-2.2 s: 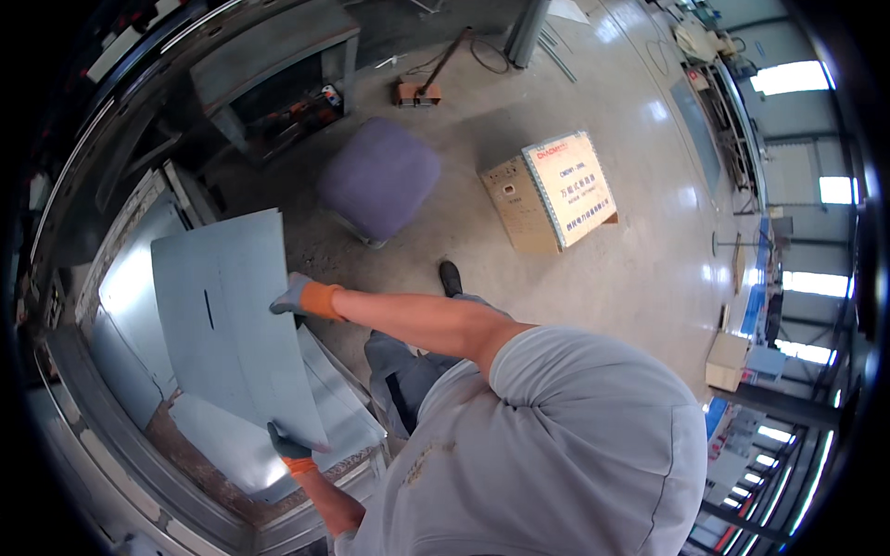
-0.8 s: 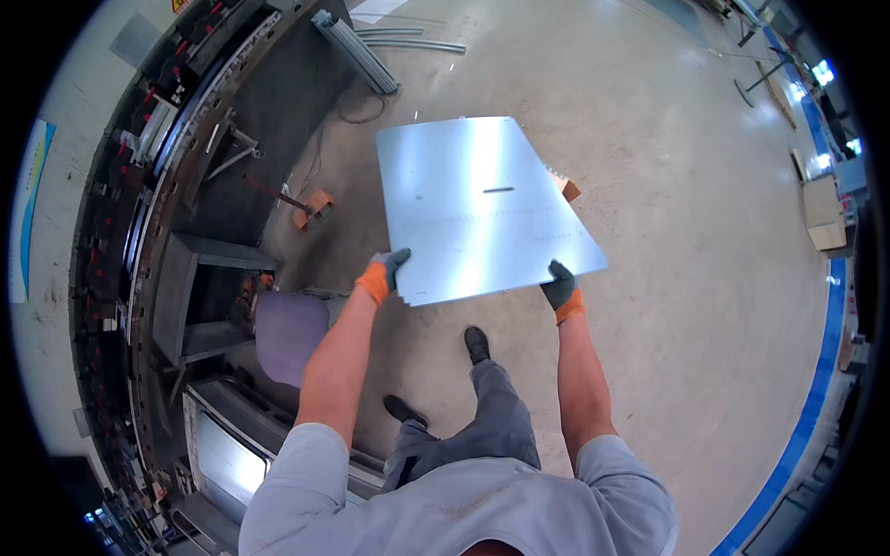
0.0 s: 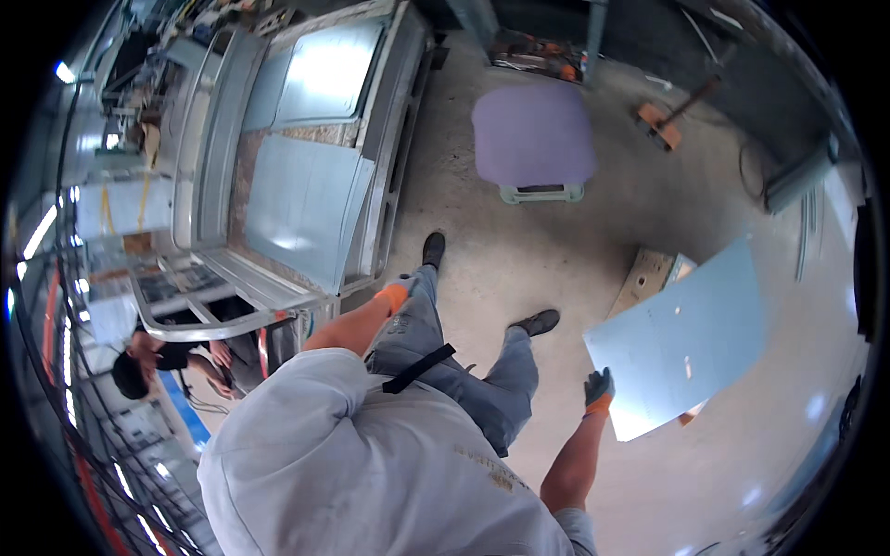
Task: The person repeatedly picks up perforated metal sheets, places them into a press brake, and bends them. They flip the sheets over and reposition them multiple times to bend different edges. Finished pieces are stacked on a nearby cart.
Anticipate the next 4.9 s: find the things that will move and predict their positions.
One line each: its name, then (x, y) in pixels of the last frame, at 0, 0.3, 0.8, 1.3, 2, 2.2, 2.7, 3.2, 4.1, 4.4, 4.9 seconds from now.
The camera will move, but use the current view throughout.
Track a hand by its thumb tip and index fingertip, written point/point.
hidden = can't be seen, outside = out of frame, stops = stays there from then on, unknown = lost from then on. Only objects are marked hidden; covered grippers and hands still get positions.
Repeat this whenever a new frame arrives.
slotted metal sheet: (681, 345) (706, 346) stops
stack of perforated metal sheets: (303, 206) (303, 206) (283, 192) (282, 204) (282, 203) (278, 201) (269, 201) (240, 212) (163, 184) (177, 176) (189, 156)
left hand: (414, 283)/(417, 280) (371, 290)/(376, 300) (358, 293)/(365, 300) (362, 290)/(367, 301) (357, 292)/(373, 302) (352, 290)/(366, 300) (344, 285)/(358, 295) (310, 298)/(317, 308) (279, 187)/(283, 189) (266, 178)/(275, 174) (199, 169)/(213, 156)
right hand: (609, 368)/(606, 366) (550, 295)/(553, 294) (367, 158)/(383, 147) (373, 169)/(386, 155) (378, 166)/(391, 158) (376, 167)/(389, 157) (374, 161)/(384, 142) (374, 187)/(375, 177) (310, 212)/(292, 182) (302, 185)/(297, 167) (294, 190)/(292, 175)

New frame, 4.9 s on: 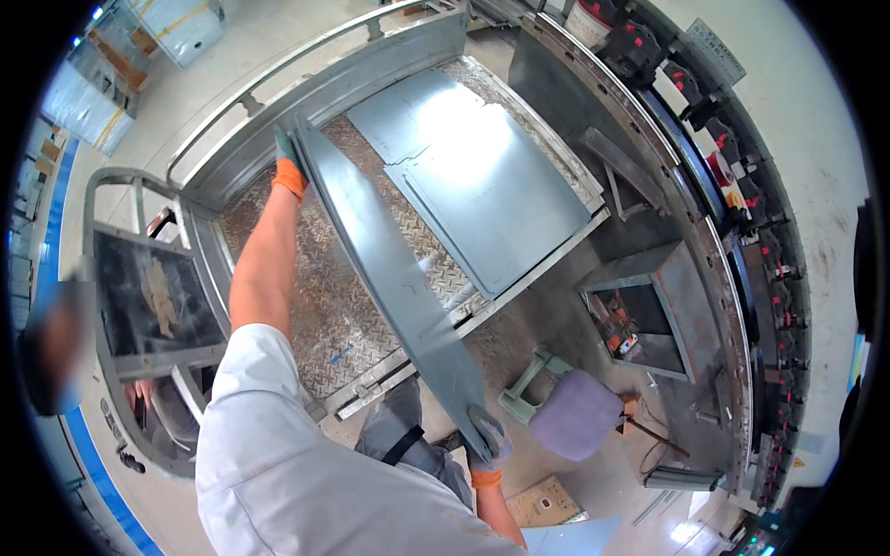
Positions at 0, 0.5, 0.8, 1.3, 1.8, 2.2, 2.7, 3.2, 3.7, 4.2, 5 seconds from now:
stack of perforated metal sheets: (389, 285) (435, 268) (473, 299) (526, 353) (612, 550) outside outside outside (566, 554) (565, 545) (583, 533)
left hand: (278, 127)/(309, 125) (319, 116)/(321, 122) (273, 111)/(310, 124) (282, 122)/(311, 124) (567, 294)/(566, 281) (710, 486)/(700, 482) (668, 555)/(662, 545) (563, 543)/(571, 547) (549, 531)/(562, 527) (561, 519)/(564, 504) (608, 500)/(604, 489)
right hand: (462, 432)/(476, 419) (507, 407)/(515, 396) (528, 377)/(548, 365) (581, 391)/(592, 383) (590, 551)/(596, 546) outside outside (540, 546)/(531, 555) (495, 549)/(476, 547) (491, 550)/(485, 543) (533, 521)/(531, 512)

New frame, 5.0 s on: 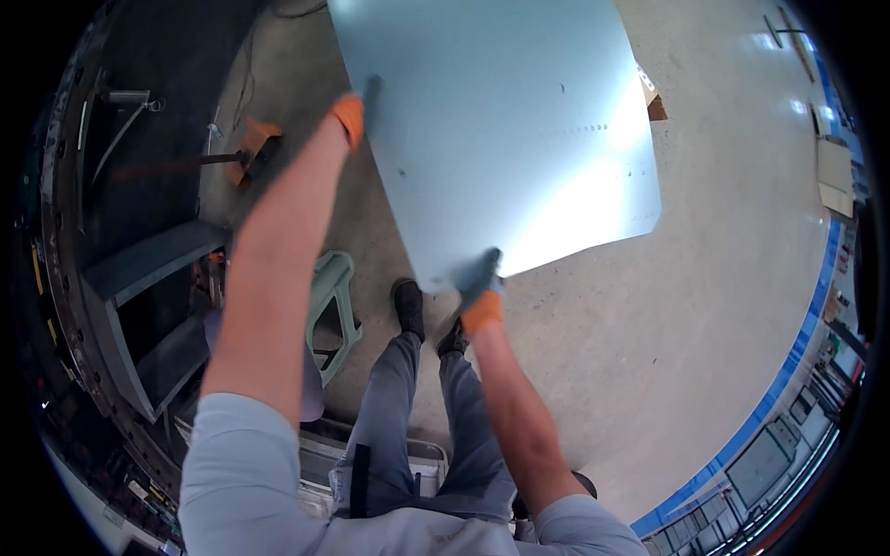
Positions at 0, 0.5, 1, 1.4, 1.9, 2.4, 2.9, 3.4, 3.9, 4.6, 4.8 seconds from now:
stack of perforated metal sheets: (501, 125) (479, 79) stops
green stool with purple cushion: (299, 354) (262, 346) (245, 365) (285, 361) (300, 408) (299, 377) (310, 373) (288, 356) (286, 346) (284, 332) (284, 332)
orange foot pedal with handle: (253, 150) (253, 150) (253, 150) (253, 150) (253, 150) (253, 150) (253, 150) (253, 150) (253, 150) (268, 160) (256, 171)
metal back gauge stop: hidden hidden hidden hidden (46, 232) (46, 232) (48, 242) (53, 301) (53, 301) (53, 270) (56, 275)
left hand: (404, 90)/(395, 104) (314, 373)/(306, 365) (281, 422)/(279, 421) (300, 387)/(308, 382) (294, 408)/(300, 401) (296, 378)/(304, 371) (311, 367)/(319, 354) (288, 348)/(297, 339) (236, 369)/(231, 360) (58, 272)/(62, 284) (61, 267)/(67, 275)
right hand: (504, 257)/(489, 258) (432, 314)/(438, 310) (272, 319)/(284, 284) (290, 339)/(307, 310) (293, 379)/(309, 346) (72, 216)/(63, 189) (59, 219)/(56, 193) (80, 266)/(68, 248) (161, 150)/(182, 107) (193, 163)/(204, 164) (188, 183)/(197, 186)

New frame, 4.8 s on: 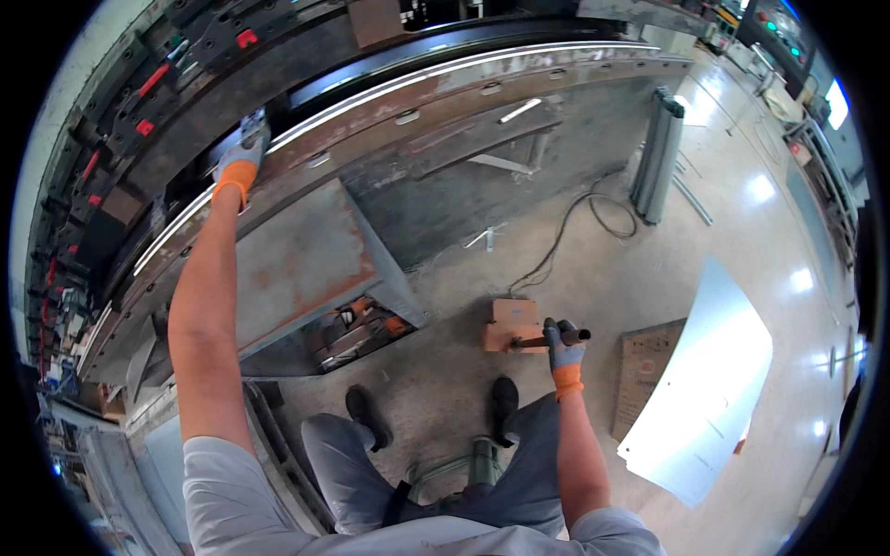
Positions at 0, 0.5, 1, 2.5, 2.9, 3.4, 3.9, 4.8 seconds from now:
perforated metal sheet: hidden hidden hidden (703, 472) outside outside (321, 461) (324, 376)
orange foot pedal with handle: (515, 327) (517, 328) (515, 342) (529, 348) stops
metal back gauge stop: (254, 125) (295, 99) hidden hidden (350, 87) stops
left hand: (271, 131)/(252, 143) (294, 125)/(271, 131) (365, 411)/(358, 393) (640, 494)/(639, 490) outside outside (263, 547)/(258, 538) (263, 523)/(258, 499)
right hand: (550, 324)/(552, 334) (545, 327)/(546, 330) (530, 326)/(537, 329) (613, 508)/(608, 493) unknown

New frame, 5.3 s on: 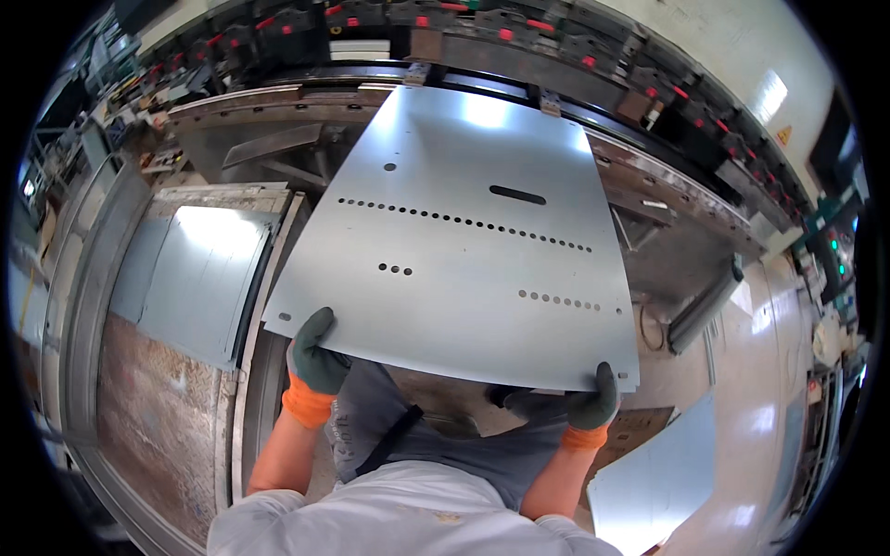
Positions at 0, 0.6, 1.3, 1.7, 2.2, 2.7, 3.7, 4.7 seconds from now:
perforated metal sheet: (462, 234) (477, 233) (462, 229) (488, 244) (491, 236) (540, 215) (614, 84) (627, 66)
left hand: (318, 322)/(330, 304) (327, 329)/(320, 308) (339, 336)/(321, 320) (314, 330)/(315, 306) (286, 310)/(289, 280) (338, 289)/(368, 261) (598, 19)/(582, 39) outside/(624, 5)
right hand: (596, 371)/(599, 351) (594, 369)/(592, 353) (604, 368)/(604, 347) (592, 364)/(589, 348) (576, 343)/(570, 327) (600, 397)/(583, 346) (791, 240)/(800, 247) (814, 208)/(821, 215)

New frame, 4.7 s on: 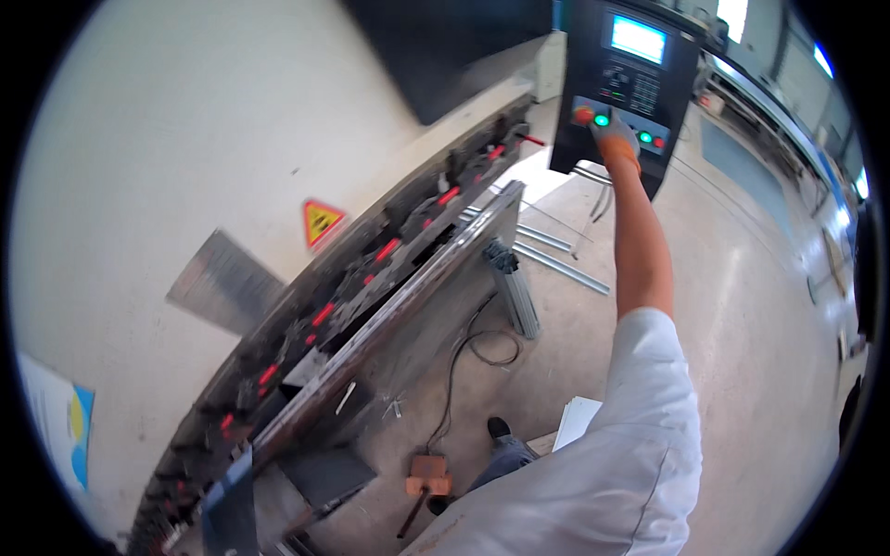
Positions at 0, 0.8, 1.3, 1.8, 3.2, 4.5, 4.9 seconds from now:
perforated metal sheet: (229, 514) outside outside (289, 539) outside outside outside
left hand: outside/(206, 551) outside outside outside outside outside outside
right hand: (595, 128)/(618, 113) (368, 549)/(359, 535) outside outside outside outside outside

